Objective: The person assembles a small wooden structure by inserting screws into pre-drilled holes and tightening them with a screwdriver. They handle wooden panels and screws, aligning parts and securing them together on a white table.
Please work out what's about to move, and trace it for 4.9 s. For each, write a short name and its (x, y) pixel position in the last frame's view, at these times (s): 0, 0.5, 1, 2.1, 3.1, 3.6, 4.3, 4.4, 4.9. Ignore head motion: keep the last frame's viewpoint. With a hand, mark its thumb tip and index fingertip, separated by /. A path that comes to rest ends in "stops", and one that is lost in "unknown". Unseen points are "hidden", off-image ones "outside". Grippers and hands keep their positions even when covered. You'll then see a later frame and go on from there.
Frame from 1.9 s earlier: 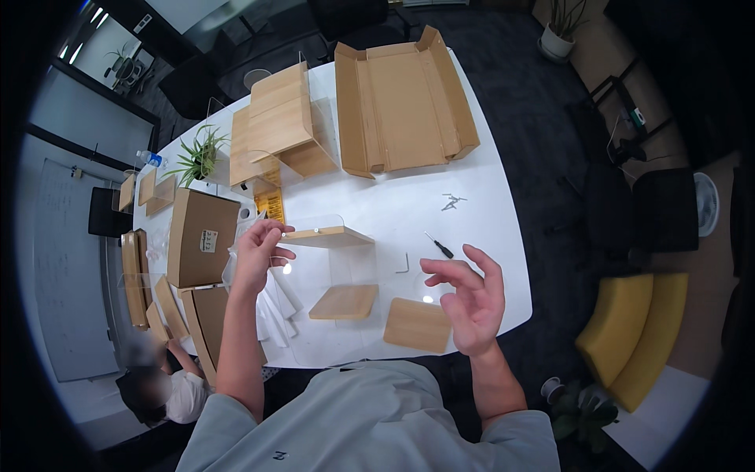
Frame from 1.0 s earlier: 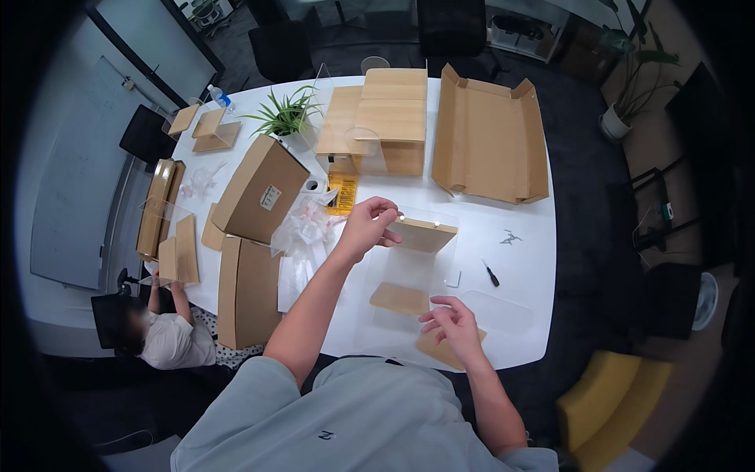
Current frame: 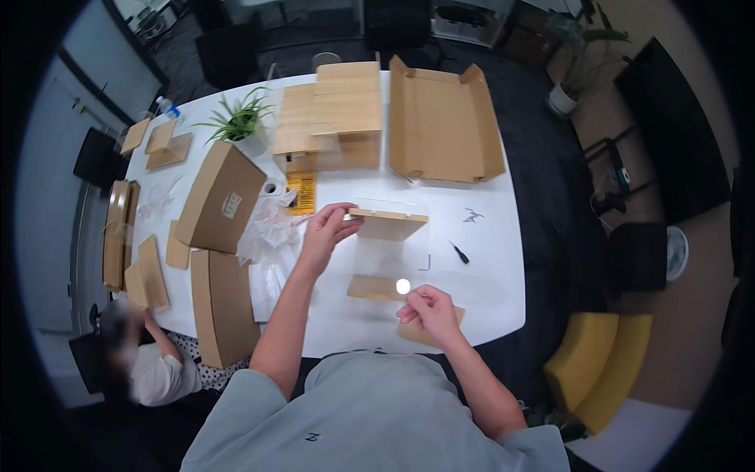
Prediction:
small rounded wooden panel: (418, 330) (418, 330) (418, 330) (418, 330) (421, 324) (425, 324) (440, 328) (440, 328) (426, 327)
wood and acrylic shelf assembly: (389, 224) (384, 218) (379, 209) (382, 220) (378, 232) stops
left hand: (338, 209)/(349, 206) (346, 207)/(344, 196) (338, 194)/(332, 193) (344, 230)/(345, 238) (342, 258)/(347, 267) (342, 286)/(346, 301) stops
right hand: (409, 294)/(405, 301) (440, 294)/(439, 296) (431, 325)/(450, 299) (462, 306)/(473, 277) (429, 342)/(453, 312) (431, 340)/(457, 316) (396, 280)/(401, 275) (396, 280)/(401, 274) (427, 325)/(447, 306)

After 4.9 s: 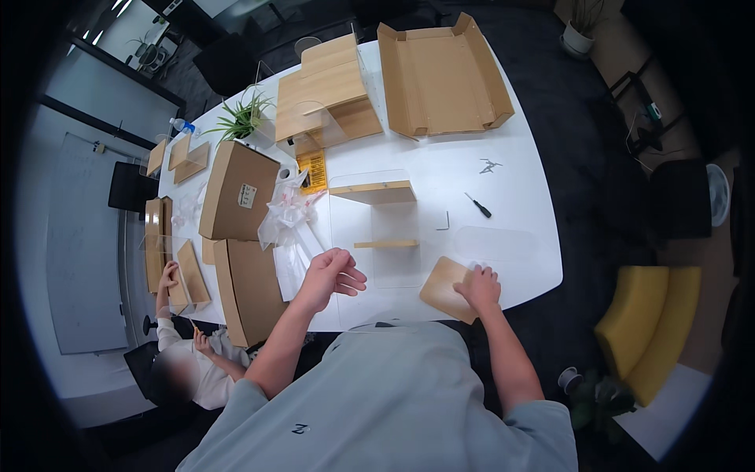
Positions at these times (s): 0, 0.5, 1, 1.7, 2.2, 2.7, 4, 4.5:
small rounded wooden panel: (449, 290) (453, 293) (469, 284) (456, 264) (400, 288) (433, 293) (469, 287) (469, 286)
left hand: (344, 251)/(350, 265) (343, 250)/(350, 265) (345, 250)/(352, 263) (347, 251)/(354, 264) (345, 248)/(355, 258) (323, 234)/(330, 244) (308, 231)/(316, 239) (318, 233)/(324, 243)
right hand: (454, 288)/(475, 266) (467, 293)/(483, 279) (490, 287)/(482, 275) (479, 280)/(480, 275) (427, 291)/(429, 284) (450, 304)/(451, 294) (474, 287)/(474, 285) (476, 281)/(475, 279)

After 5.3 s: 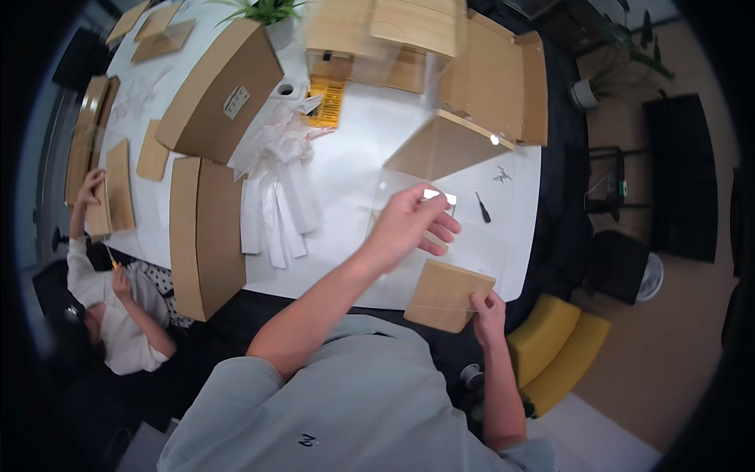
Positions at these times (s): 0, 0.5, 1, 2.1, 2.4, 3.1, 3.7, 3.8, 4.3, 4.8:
small rounded wooden panel: (448, 296) (426, 302) (428, 288) (487, 311) (508, 326) (417, 276) (461, 281) (465, 282) (462, 303) (426, 269)
wood and acrylic shelf assembly: (446, 146) (414, 149) (416, 147) (441, 140) (465, 139) (463, 147) (471, 147) (470, 147) (478, 151) (472, 151)
left hand: (447, 198)/(451, 207) (467, 225)/(469, 215) (461, 234)/(463, 219) (451, 204)/(456, 174) (455, 187)/(453, 163) (427, 201)/(435, 189) (403, 195)/(409, 190) (398, 196)/(404, 191) (408, 191)/(413, 187) (409, 209)/(411, 211)
right hand: (472, 295)/(469, 287) (467, 290)/(463, 283) (456, 284)/(453, 277) (523, 300)/(511, 287) (539, 310)/(531, 301) (438, 287)/(443, 279) (442, 308)/(443, 302) (445, 311)/(446, 304) (467, 303)/(486, 285) (445, 276)/(451, 263)

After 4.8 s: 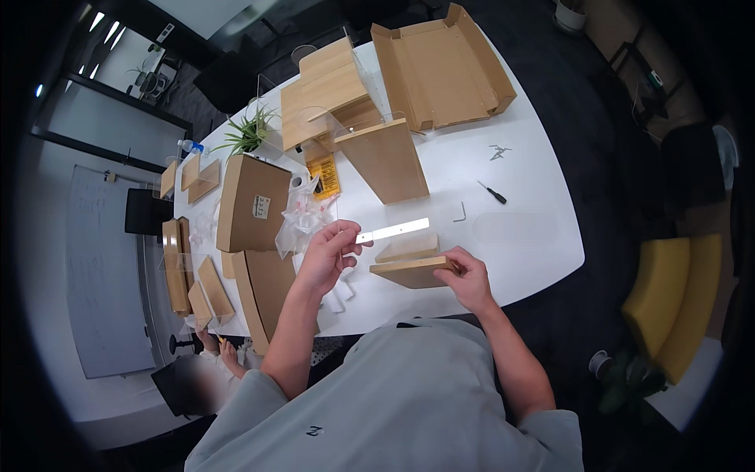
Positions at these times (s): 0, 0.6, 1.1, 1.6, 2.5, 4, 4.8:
small rounded wooden panel: (413, 271) (408, 265) (410, 259) (411, 255) (412, 260) (412, 259) (402, 267)
left hand: (353, 230)/(359, 230) (370, 248)/(376, 254) (373, 248)/(375, 255) (374, 251)/(377, 258) (373, 255)/(376, 262) (373, 263)/(386, 261) (363, 281)/(372, 282)
right hand: (436, 272)/(438, 258) (428, 265)/(425, 249) (434, 264)/(431, 249) (436, 258)/(430, 247) (433, 266)/(429, 253) (475, 239)/(460, 222) (506, 161)/(504, 158)

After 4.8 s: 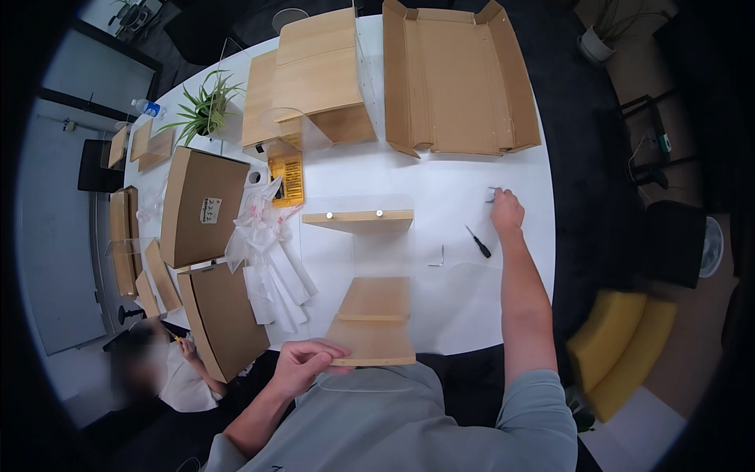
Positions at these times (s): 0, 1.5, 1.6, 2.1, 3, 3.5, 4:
small rounded wooden panel: (372, 343) (386, 330) (388, 329) (391, 330) (398, 325) (388, 334) (379, 340)
wood and acrylic shelf assembly: (360, 221) (337, 244) (339, 244) (338, 242) (341, 240) stops
small silver screw: hidden hidden hidden (463, 302) (462, 309) (462, 308) (471, 322)
left hand: (328, 355)/(338, 355) (343, 331)/(358, 329) stops
right hand: (499, 201)/(497, 196) (464, 314)/(458, 318) (459, 308)/(455, 312) (443, 298)/(442, 300) (444, 302)/(441, 305) (444, 301)/(440, 304) (451, 311)/(455, 312)

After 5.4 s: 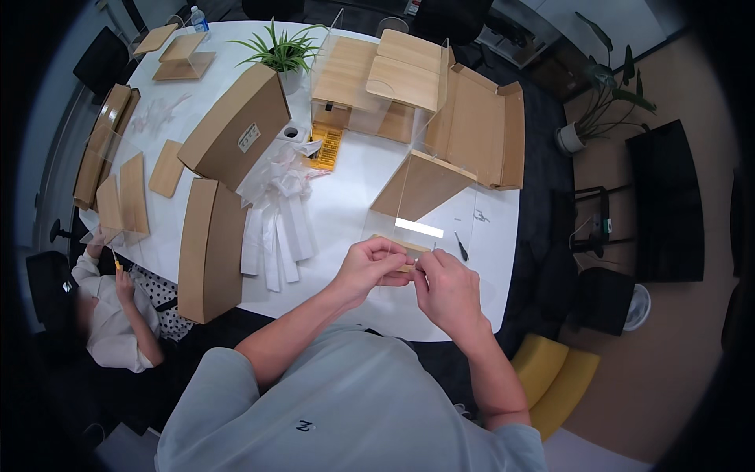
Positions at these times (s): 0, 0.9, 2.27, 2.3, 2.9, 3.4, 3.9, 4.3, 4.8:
small rounded wooden panel: (406, 268) (404, 271) (428, 272) (427, 272) (422, 267) (430, 267) (426, 263) (409, 265) (412, 262)
left hand: (402, 257)/(405, 254) (402, 257)/(405, 255) (395, 259)/(402, 259) (394, 259)/(402, 259) (383, 254)/(387, 220) (403, 248)/(410, 253) (404, 248)/(411, 254) (407, 250)/(415, 254) (411, 249)/(419, 254)
right hand: (418, 272)/(419, 267) (416, 268)/(422, 274) (429, 280)/(427, 267) (429, 280)/(427, 268) (430, 277)/(428, 266) (431, 276)/(431, 264) (455, 264)/(453, 247) (428, 264)/(418, 253) (428, 266)/(425, 261)

